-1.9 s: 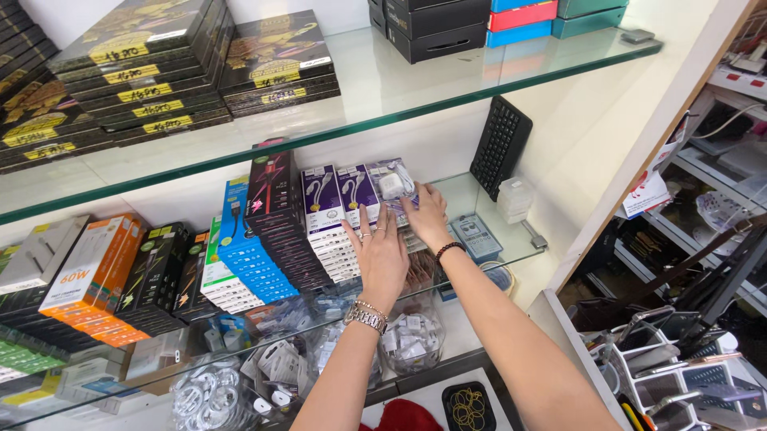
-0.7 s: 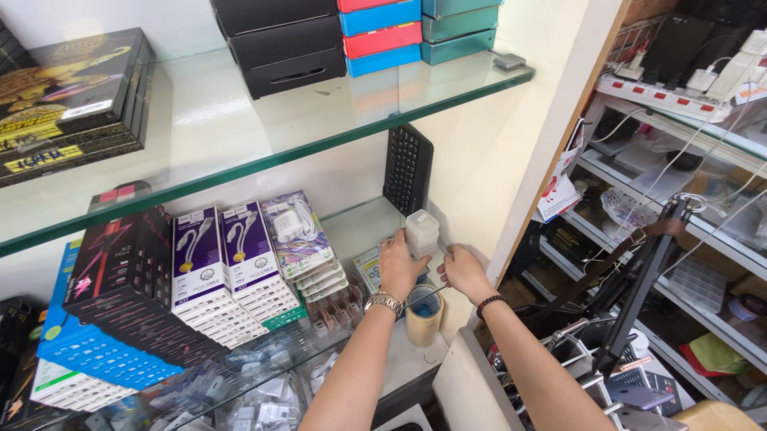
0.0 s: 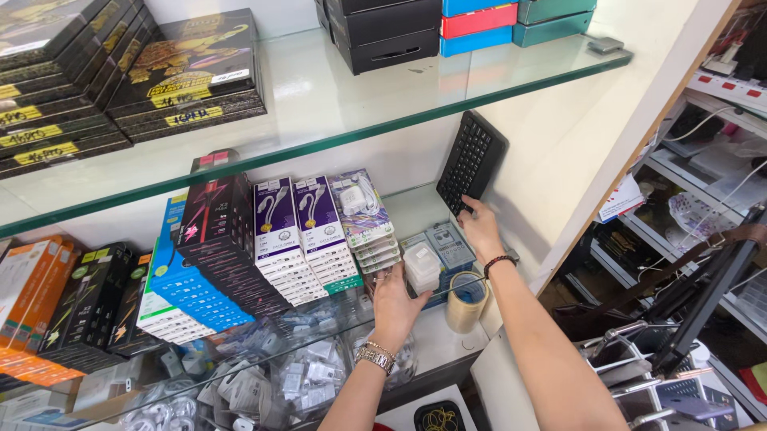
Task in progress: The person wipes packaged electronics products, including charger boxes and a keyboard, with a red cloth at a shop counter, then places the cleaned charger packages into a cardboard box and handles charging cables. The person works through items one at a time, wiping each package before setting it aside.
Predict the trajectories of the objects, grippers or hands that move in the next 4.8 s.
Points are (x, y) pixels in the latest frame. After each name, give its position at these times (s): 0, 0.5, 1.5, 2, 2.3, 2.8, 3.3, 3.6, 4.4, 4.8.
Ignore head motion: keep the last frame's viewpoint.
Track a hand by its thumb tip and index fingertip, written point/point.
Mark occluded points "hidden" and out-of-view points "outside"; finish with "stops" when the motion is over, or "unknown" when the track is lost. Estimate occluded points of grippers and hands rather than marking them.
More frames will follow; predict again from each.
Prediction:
black mini keyboard: (471, 164) (476, 232) (332, 395) (436, 336) (466, 315) (454, 291) (458, 304) (440, 345) outside outside
red cloth: (381, 427) (381, 427) outside (464, 235) (445, 223) (436, 212) (446, 218) (468, 238) (391, 381) (369, 393)
small clear plastic case: (421, 257) (390, 271) stops
stack of clear plastic cases: (423, 274) (389, 291) stops
left hand: (428, 293)/(403, 261) (405, 304)/(365, 273) (333, 379)/(342, 377) (432, 316)/(431, 302) (433, 288)/(441, 284) (423, 276)/(427, 277) (431, 283)/(436, 288) (411, 314)/(418, 308) (339, 408)/(372, 394) outside/(351, 413)
right hand: (463, 211)/(463, 196) (494, 275)/(484, 267) outside/(404, 411) (474, 274)/(456, 237) (462, 235)/(447, 205) (444, 224)/(444, 201) (457, 231)/(455, 208) (469, 259)/(479, 242) outside/(365, 395) outside/(346, 394)

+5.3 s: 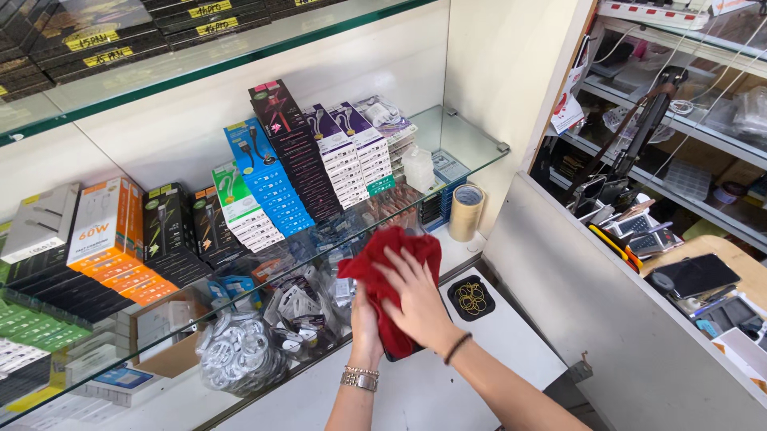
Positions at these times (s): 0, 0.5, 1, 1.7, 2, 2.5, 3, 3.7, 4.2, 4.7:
black mini keyboard: (399, 329) (361, 273) (370, 290) (372, 286) (382, 281) (397, 323) (379, 313) (369, 283) (369, 304) (353, 267)
red cloth: (393, 278) (387, 319) (392, 267) (385, 244) (437, 273) (385, 274) (368, 252) (366, 264) (356, 246) (395, 271)
left hand: (358, 284)/(375, 274) (323, 282)/(349, 271) (309, 274)/(327, 275) (345, 284)/(339, 257) (331, 279)/(335, 269) (338, 288)/(365, 274) (321, 279)/(342, 262) (315, 274)/(342, 256) (307, 272)/(342, 255) (316, 264)/(347, 247)
right hand: (384, 309)/(379, 270) (397, 343)/(383, 307) (387, 301)/(385, 273) (378, 273)/(367, 248) (415, 240)/(409, 245) (378, 304)/(363, 287) (353, 299)/(339, 260) (349, 293)/(334, 259) (355, 306)/(336, 266) (374, 284)/(369, 242)

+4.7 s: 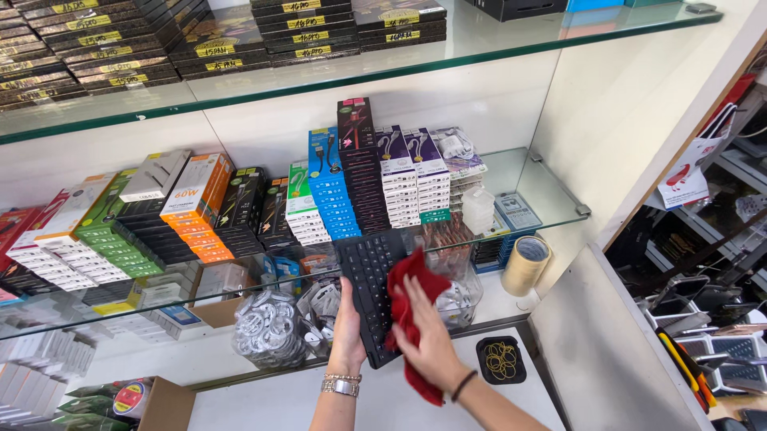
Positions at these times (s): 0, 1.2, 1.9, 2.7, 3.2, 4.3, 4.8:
black mini keyboard: (380, 293) (368, 286) (549, 218) (549, 128) stops
red cloth: (415, 314) (435, 382) (453, 366) (453, 366) (453, 366) (453, 366) (441, 384)
small clear plastic case: (477, 200) (477, 200) (477, 200) (477, 200) (477, 200) (484, 200) (439, 243)
left hand: (347, 279)/(381, 271) (332, 270)/(351, 267) (491, 240)/(491, 231) (538, 227)/(532, 221) (521, 222)/(518, 222) (465, 210)/(451, 202) (425, 239)/(434, 227)
right hand: (393, 318)/(400, 275) (417, 402)/(419, 371) (577, 212)/(573, 206) (547, 148)/(558, 153) (546, 157)/(556, 172) (491, 202)/(491, 200) (439, 414)/(436, 380)

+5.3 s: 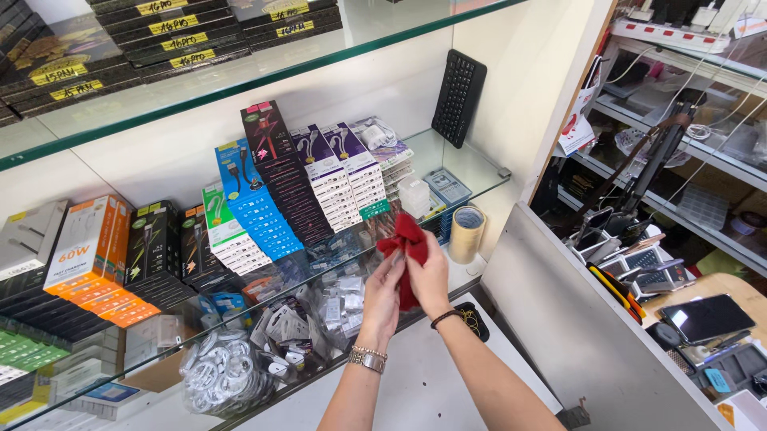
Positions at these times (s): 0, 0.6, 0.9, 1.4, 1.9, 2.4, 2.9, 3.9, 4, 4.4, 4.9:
red cloth: (405, 251) (398, 279) (419, 261) (464, 247) (434, 233) (418, 232) (429, 219) (472, 205) (471, 206) (465, 190) (464, 263)
small clear plastic case: (391, 239) (404, 246) (410, 250) (454, 214) (465, 180) (475, 151) stops
small clear plastic case: (412, 188) (412, 188) (412, 188) (412, 188) (412, 188) (409, 185) (421, 192) (446, 206) (440, 203) (452, 183) (464, 162)
left hand: (396, 261)/(401, 250) (361, 246)/(364, 234) (394, 238)/(406, 233) (444, 202)/(451, 202) (424, 209)/(390, 199) (419, 209)/(382, 190) (395, 204)/(399, 198) (443, 210)/(431, 193) (450, 212)/(445, 196) (438, 189)/(437, 185) (464, 162)/(454, 159)
right hand: (409, 249)/(418, 229) (387, 273)/(386, 257) (410, 281)/(411, 239) (455, 225)/(450, 200) (475, 166)/(468, 156) (418, 179)/(425, 173) (424, 227)/(424, 214) (464, 185)/(471, 178) (457, 188)/(462, 178) (460, 182)/(463, 170) (447, 232)/(439, 233)

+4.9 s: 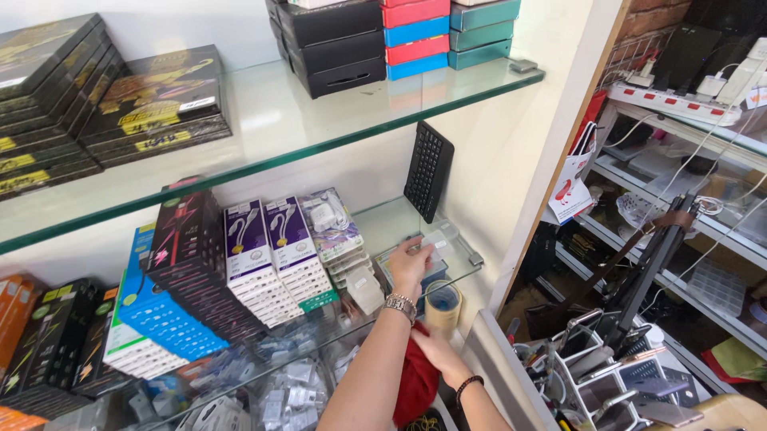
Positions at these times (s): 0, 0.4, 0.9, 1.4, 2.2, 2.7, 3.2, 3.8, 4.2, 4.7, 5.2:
red cloth: (416, 377) (428, 365) (418, 359) (430, 327) (396, 325) (362, 411) outside stops
small clear plastic case: (431, 243) (442, 231) (446, 227) (446, 227) (446, 227) (446, 227) (446, 227) hidden hidden hidden hidden
small clear plastic case: (362, 283) (362, 283) (362, 283) (364, 284) (365, 317) (332, 312) (394, 304) (427, 253) (445, 226) (445, 226) hidden
stack of clear plastic cases: (367, 293) (367, 293) (367, 293) (367, 293) (367, 293) (367, 293) (367, 293) (365, 291) (367, 292) (394, 259) (436, 214)
left hand: (431, 243)/(422, 237) (437, 226)/(430, 229) (424, 255)/(421, 249) (376, 299)/(357, 261) (373, 336)/(353, 299) (318, 320)/(327, 314) (388, 301)/(393, 302) (353, 294)/(347, 282) (351, 289)/(345, 288) (393, 264)/(391, 261) (440, 213)/(441, 217)
right hand: (406, 326)/(401, 323) (402, 324)/(402, 326) (409, 305)/(406, 301) (422, 293)/(433, 278) (387, 312)/(388, 291) (360, 402)/(368, 382) (392, 330)/(400, 302) (449, 222)/(449, 220) (391, 255)/(405, 266) (402, 264)/(407, 263) (442, 216)/(448, 212)

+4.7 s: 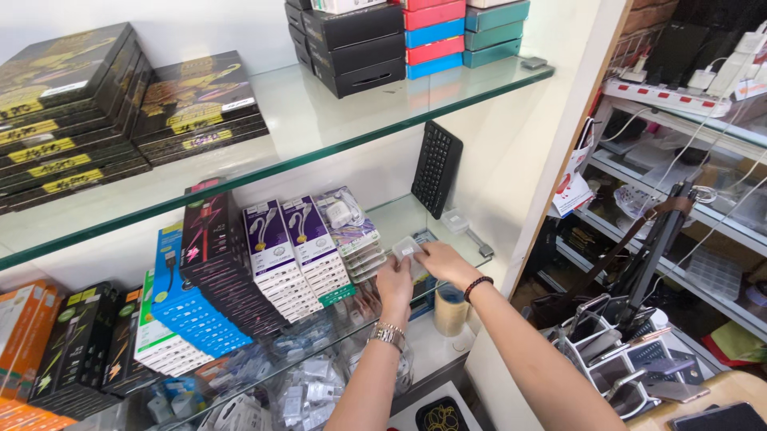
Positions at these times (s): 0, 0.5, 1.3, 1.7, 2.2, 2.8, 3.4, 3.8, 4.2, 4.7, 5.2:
stack of clear plastic cases: (406, 253) (443, 209) (447, 210) stops
left hand: (405, 257)/(403, 255) (447, 207)/(448, 211) (428, 198)/(443, 205) (443, 196)/(449, 209) (403, 232)/(409, 227) (235, 376)/(252, 361) outside outside outside outside outside
right hand: (414, 256)/(418, 256) (449, 211)/(455, 207) (453, 233)/(454, 233) (458, 236)/(452, 235) (430, 251)/(433, 260) (267, 382)/(265, 387) outside outside outside outside outside

